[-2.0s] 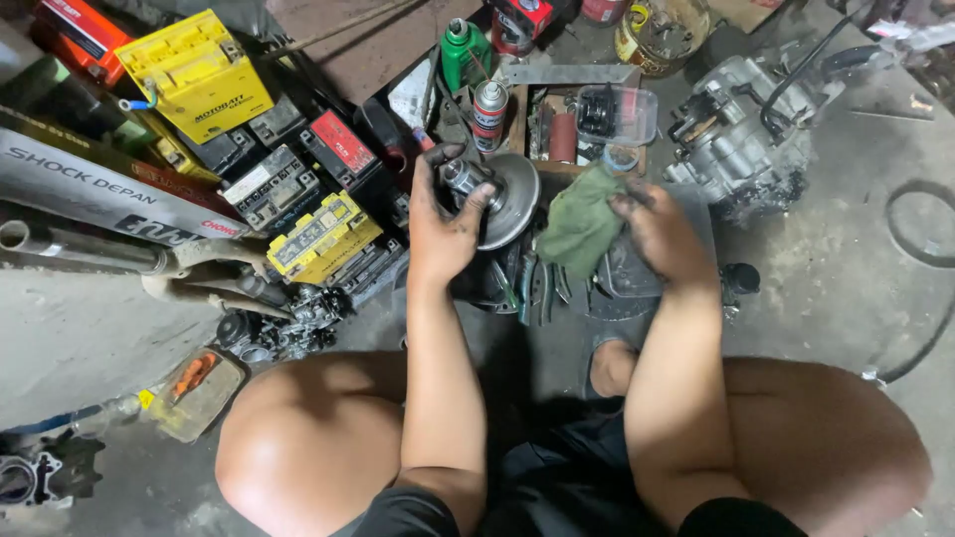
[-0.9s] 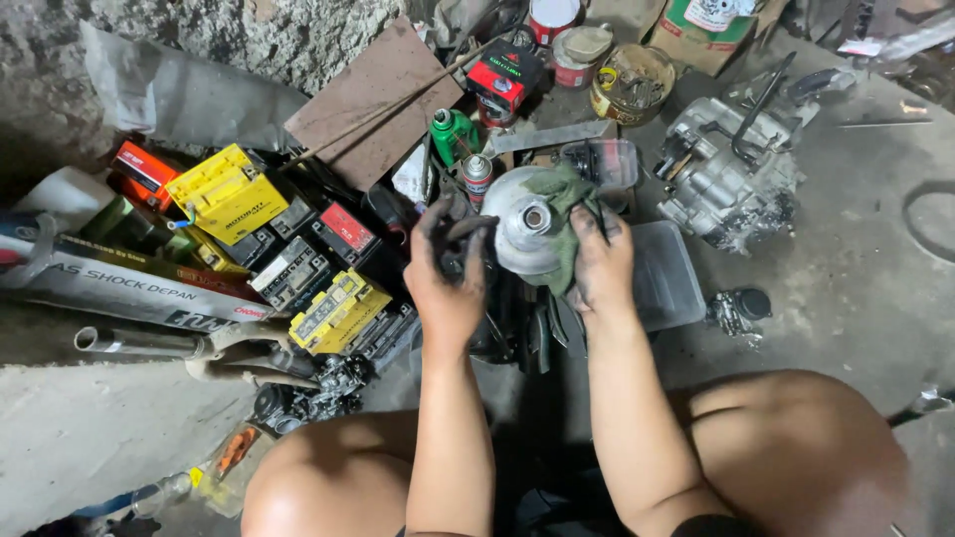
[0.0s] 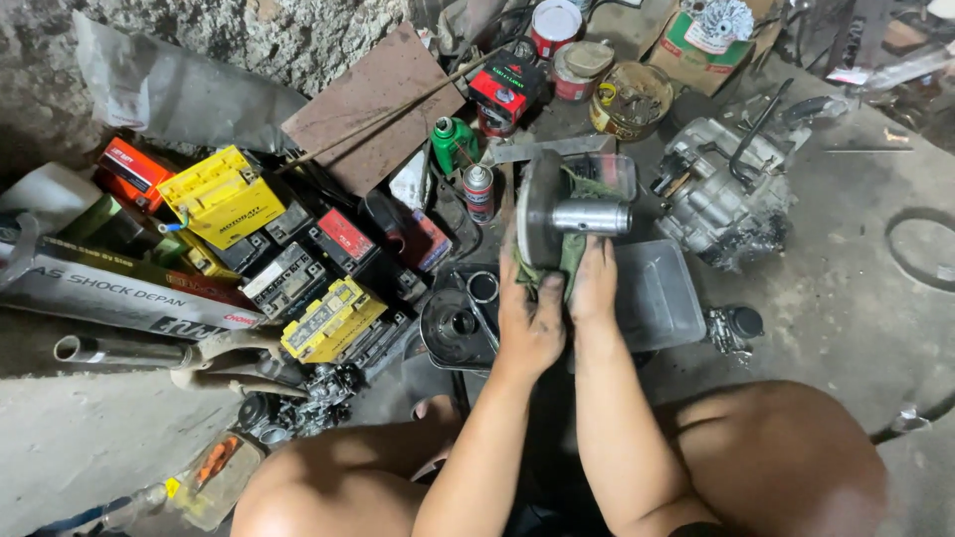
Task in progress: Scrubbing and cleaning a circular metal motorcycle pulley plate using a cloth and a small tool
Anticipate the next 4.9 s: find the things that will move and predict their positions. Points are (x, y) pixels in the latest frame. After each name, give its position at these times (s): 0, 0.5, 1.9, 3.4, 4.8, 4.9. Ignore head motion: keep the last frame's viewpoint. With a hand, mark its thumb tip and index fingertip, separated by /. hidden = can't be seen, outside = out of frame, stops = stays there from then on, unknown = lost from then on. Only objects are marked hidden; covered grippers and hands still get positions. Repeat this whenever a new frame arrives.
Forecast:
round metal pulley plate with shaft: (543, 215) (544, 204) (480, 241) (474, 256) (494, 276) (501, 283)
green cloth: (573, 246) (536, 267) (565, 246) (549, 247) (586, 212) (585, 204)
left hand: (556, 273)/(537, 222) (548, 267)/(540, 226) (508, 256)/(448, 190) (495, 276)/(461, 196) (516, 301)/(499, 207) (507, 324)/(519, 216)
right hand: (593, 230)/(581, 228) (595, 241)/(574, 236) (565, 235)/(579, 227) (587, 212)/(600, 204) (652, 178)/(643, 168) (652, 172)/(643, 161)

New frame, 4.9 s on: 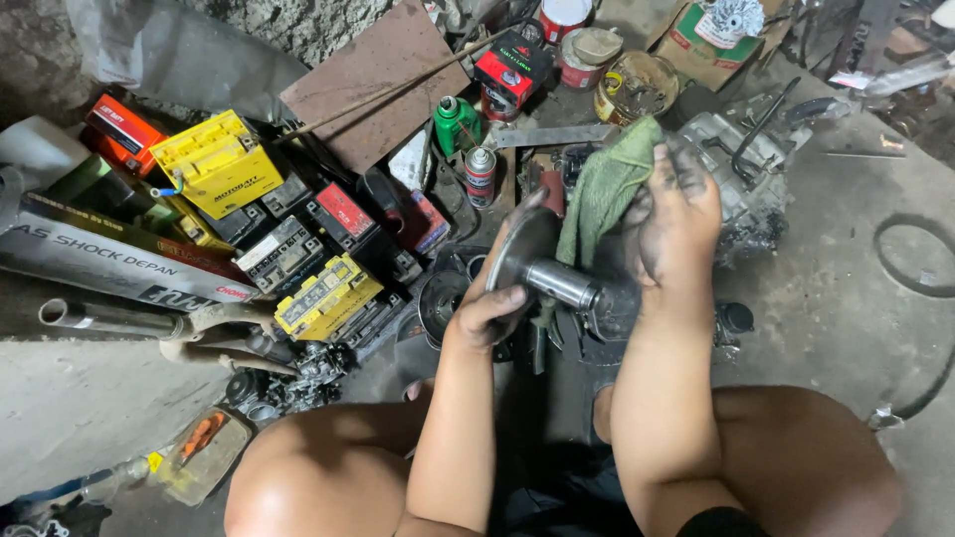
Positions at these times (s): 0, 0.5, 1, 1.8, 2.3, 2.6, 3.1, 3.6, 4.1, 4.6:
round metal pulley plate with shaft: (519, 263) (487, 243) (480, 225) (519, 230) (515, 230) (498, 230) (514, 232) (519, 230) (556, 179) (552, 190)
green cloth: (603, 191) (564, 237) (574, 235) (550, 241) (557, 246) (551, 234) (558, 256) (557, 261) (572, 222) (562, 226)
left hand: (523, 304)/(541, 196) (441, 257)/(495, 216) (467, 224)/(493, 208) (536, 236)/(521, 167) (541, 232)/(514, 169) (521, 198)/(490, 170) (549, 252)/(514, 174) (493, 206)/(508, 160) (561, 230)/(564, 237) (537, 224)/(521, 238)
right hand: (675, 162)/(666, 150) (593, 248)/(620, 189) (578, 254)/(581, 230) (556, 252)/(551, 250) (544, 262)/(537, 229) (538, 264)/(526, 243) (549, 268)/(537, 227) (538, 252)/(547, 216) (563, 211)/(581, 188) (549, 217)/(562, 192)

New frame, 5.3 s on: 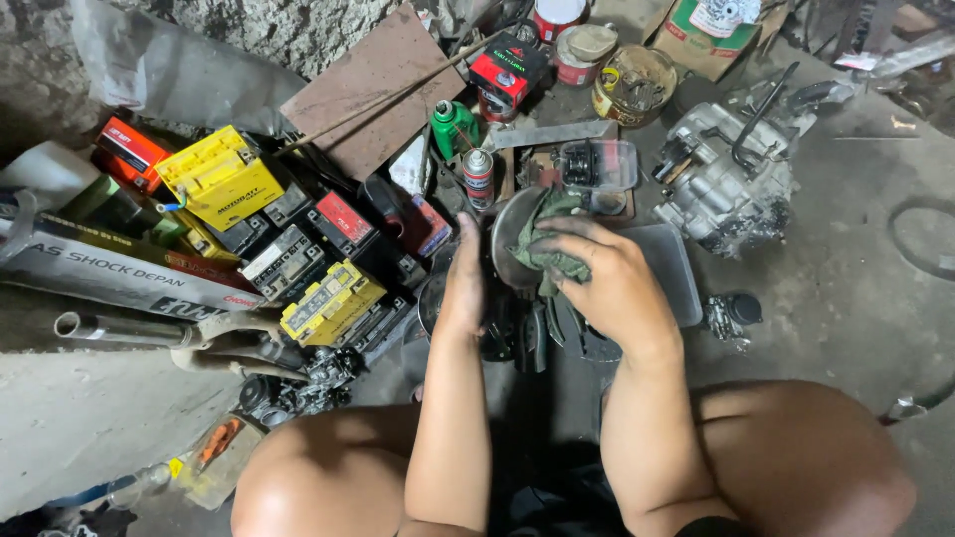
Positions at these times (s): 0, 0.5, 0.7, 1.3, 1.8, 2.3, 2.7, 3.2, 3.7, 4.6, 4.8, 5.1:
round metal pulley plate with shaft: (522, 237) (513, 232) (528, 244) (531, 235) (532, 220) (512, 256) (505, 248) (476, 224) (498, 251) (478, 228) (497, 225) (523, 237)
green cloth: (555, 239) (586, 235) (597, 206) (573, 241) (578, 211) (544, 217) (520, 226) (521, 210) (523, 222) (524, 211) (544, 208) (561, 208)
left hand: (470, 188)/(493, 201) (449, 220)/(493, 222) (486, 193)/(506, 217) (521, 218)/(475, 214) (585, 271)/(475, 189) (565, 317)/(507, 214) (555, 288)/(474, 197) (519, 250)/(418, 199) (556, 291)/(484, 206) (541, 250)/(426, 219) (564, 256)/(447, 213) (580, 311)/(486, 199)
right hand: (553, 273)/(536, 242) (595, 220)/(604, 188) (561, 225)/(587, 195) (563, 229)/(569, 184) (564, 224)/(589, 182) (538, 258)/(532, 250) (534, 248)/(515, 230) (522, 262)/(517, 250) (526, 246)/(504, 233) (526, 242)/(516, 212) (536, 231)/(536, 210) (560, 229)/(547, 214)

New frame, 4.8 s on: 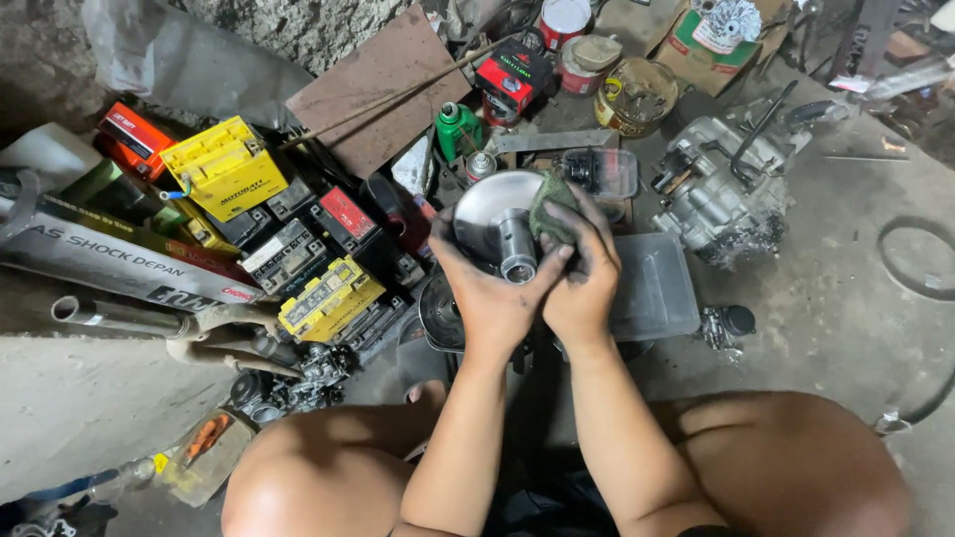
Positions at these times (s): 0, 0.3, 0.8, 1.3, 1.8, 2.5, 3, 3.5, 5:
round metal pulley plate with shaft: (506, 221) (532, 233) (539, 238) (526, 203) (533, 221) (507, 204) (495, 230) (482, 198) (486, 196)
green cloth: (554, 206) (570, 206) (566, 211) (568, 176) (564, 193) (540, 169) (523, 196) (533, 204) (533, 232)
left hand: (571, 254)/(456, 207) (586, 308)/(496, 194) (578, 293)/(519, 223) (566, 251)/(497, 214) (562, 280)/(504, 212) (543, 245)/(487, 207) (532, 273)/(484, 219) (491, 231)/(454, 210) (472, 244)/(450, 204)
right hand: (544, 229)/(546, 207) (568, 227)/(556, 211) (570, 228)/(549, 216) (548, 229)/(557, 185) (576, 218)/(544, 205) (553, 235)/(527, 188) (531, 259)/(505, 215) (510, 242)/(532, 189) (497, 243)/(546, 201)

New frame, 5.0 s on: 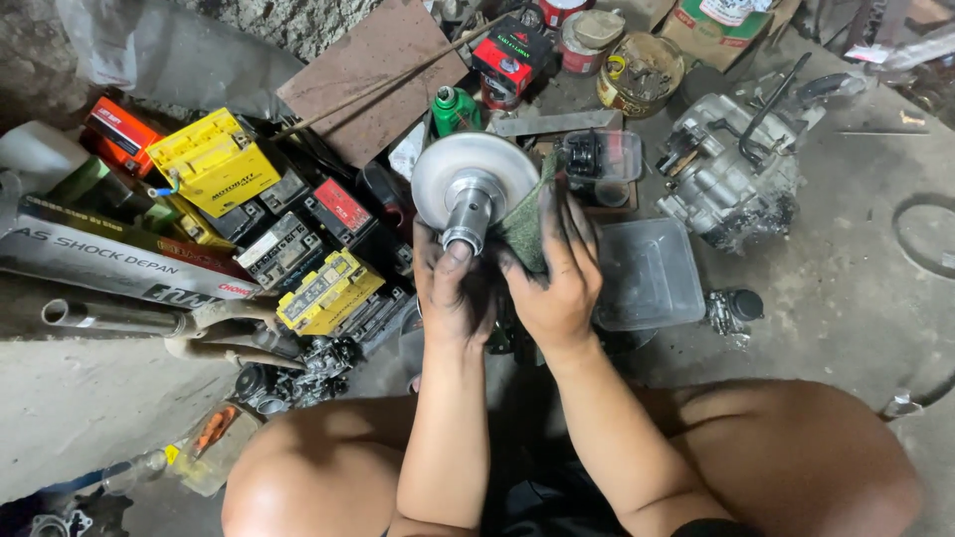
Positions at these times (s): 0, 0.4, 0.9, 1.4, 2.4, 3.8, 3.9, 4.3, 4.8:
round metal pulley plate with shaft: (476, 188) (495, 219) (481, 195) (536, 175) (544, 227) (540, 188) (538, 195) (535, 202) (550, 188)
green cloth: (527, 224) (536, 202) (530, 228) (574, 241) (593, 239) (584, 240) (589, 241) (596, 214) (606, 224)
left hand: (462, 239)/(440, 197) (514, 277)/(471, 207) (454, 243)/(449, 197) (499, 250)/(481, 185) (543, 308)/(521, 201) (520, 274)/(469, 173) (527, 283)/(448, 170) (529, 299)/(470, 190) (525, 273)/(493, 190)
right hand: (490, 236)/(538, 192) (500, 257)/(517, 198) (492, 243)/(551, 178) (565, 225)/(604, 195) (577, 236)/(585, 212) (579, 227)/(608, 200) (582, 229)/(613, 204) (574, 219)/(608, 178) (567, 222)/(628, 204)

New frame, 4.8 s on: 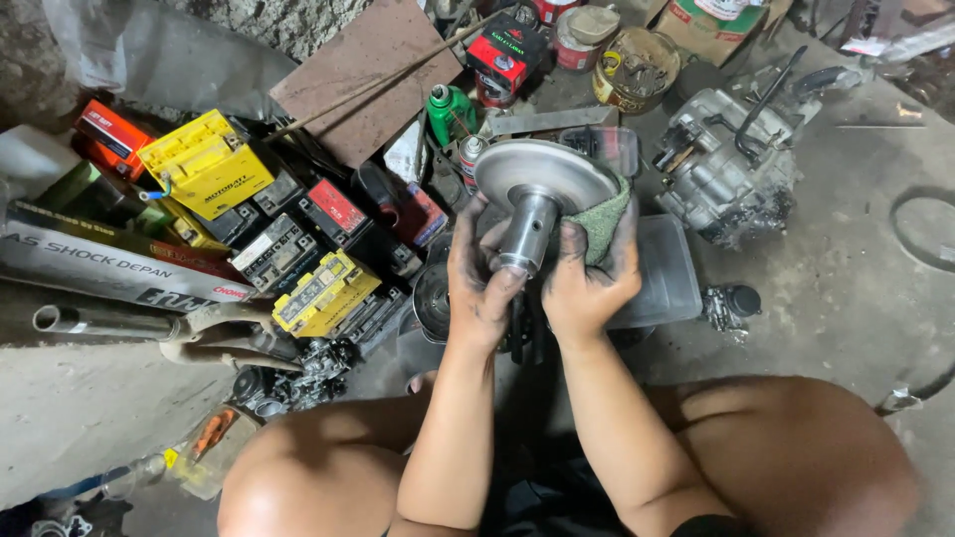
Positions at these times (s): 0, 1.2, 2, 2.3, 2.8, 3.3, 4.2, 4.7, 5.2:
round metal pulley plate with shaft: (543, 185) (539, 183) (508, 178) (551, 155) (531, 173) (534, 174) (502, 201) (492, 206) (486, 215)
green cloth: (600, 221) (592, 194) (550, 240) (580, 234) (559, 226) (545, 232) (533, 223) (524, 220) (519, 229)
left hand: (519, 273)/(486, 188) (531, 270)/(487, 205) (451, 236)/(505, 193) (497, 239)/(517, 246) (541, 251)/(536, 235) (525, 258)/(496, 261) (524, 267)/(509, 223) (514, 266)/(504, 229) (485, 267)/(491, 223)
right hand: (561, 219)/(622, 200) (562, 216)/(608, 176) (525, 233)/(555, 213) (570, 221)/(591, 196) (561, 232)/(557, 202) (563, 225)/(555, 206) (559, 248)/(524, 236) (549, 231)/(520, 236) (532, 284)/(519, 236)

